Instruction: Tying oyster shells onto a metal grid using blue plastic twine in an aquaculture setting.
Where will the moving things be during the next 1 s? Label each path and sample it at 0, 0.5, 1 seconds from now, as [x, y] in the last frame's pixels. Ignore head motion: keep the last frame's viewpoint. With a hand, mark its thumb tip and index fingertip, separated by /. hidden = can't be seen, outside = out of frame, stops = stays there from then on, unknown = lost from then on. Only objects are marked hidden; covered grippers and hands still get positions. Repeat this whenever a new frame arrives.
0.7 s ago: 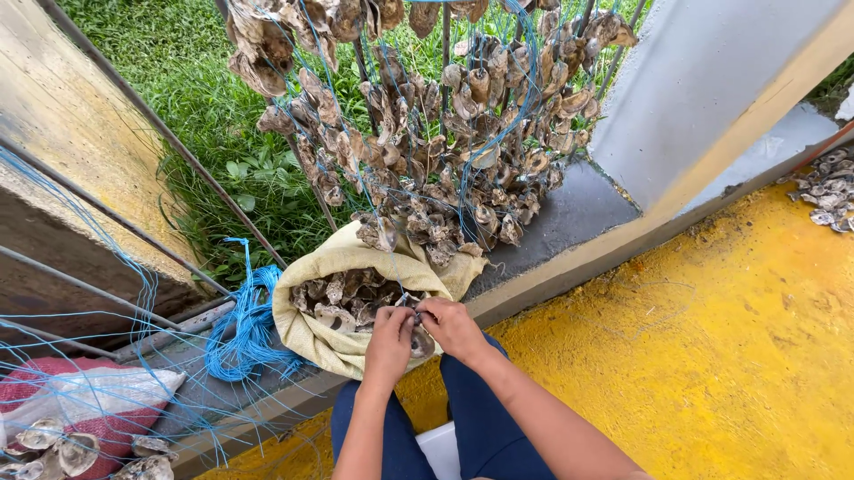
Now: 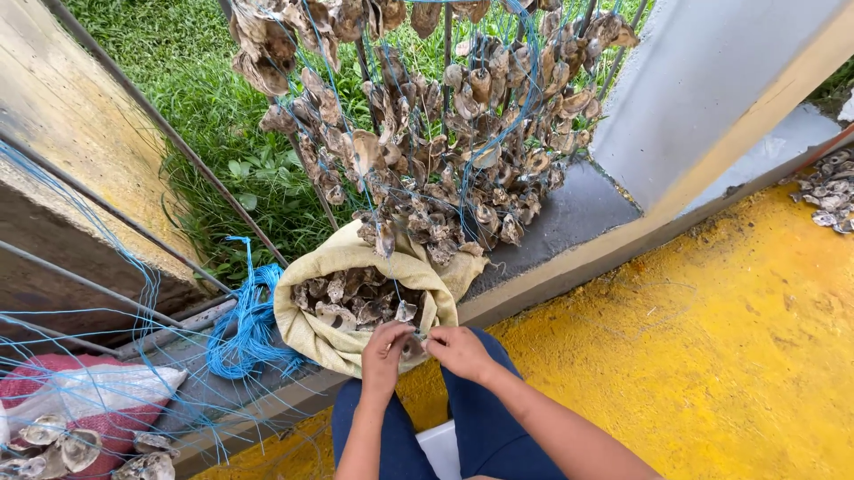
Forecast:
small gray oyster shell: [411, 347] [413, 357] [410, 367]
left hand: [406, 338]/[409, 329] [407, 354]/[407, 341] [410, 357]/[412, 352]
right hand: [427, 341]/[437, 345] [419, 363]/[427, 378] [418, 377]/[423, 379]

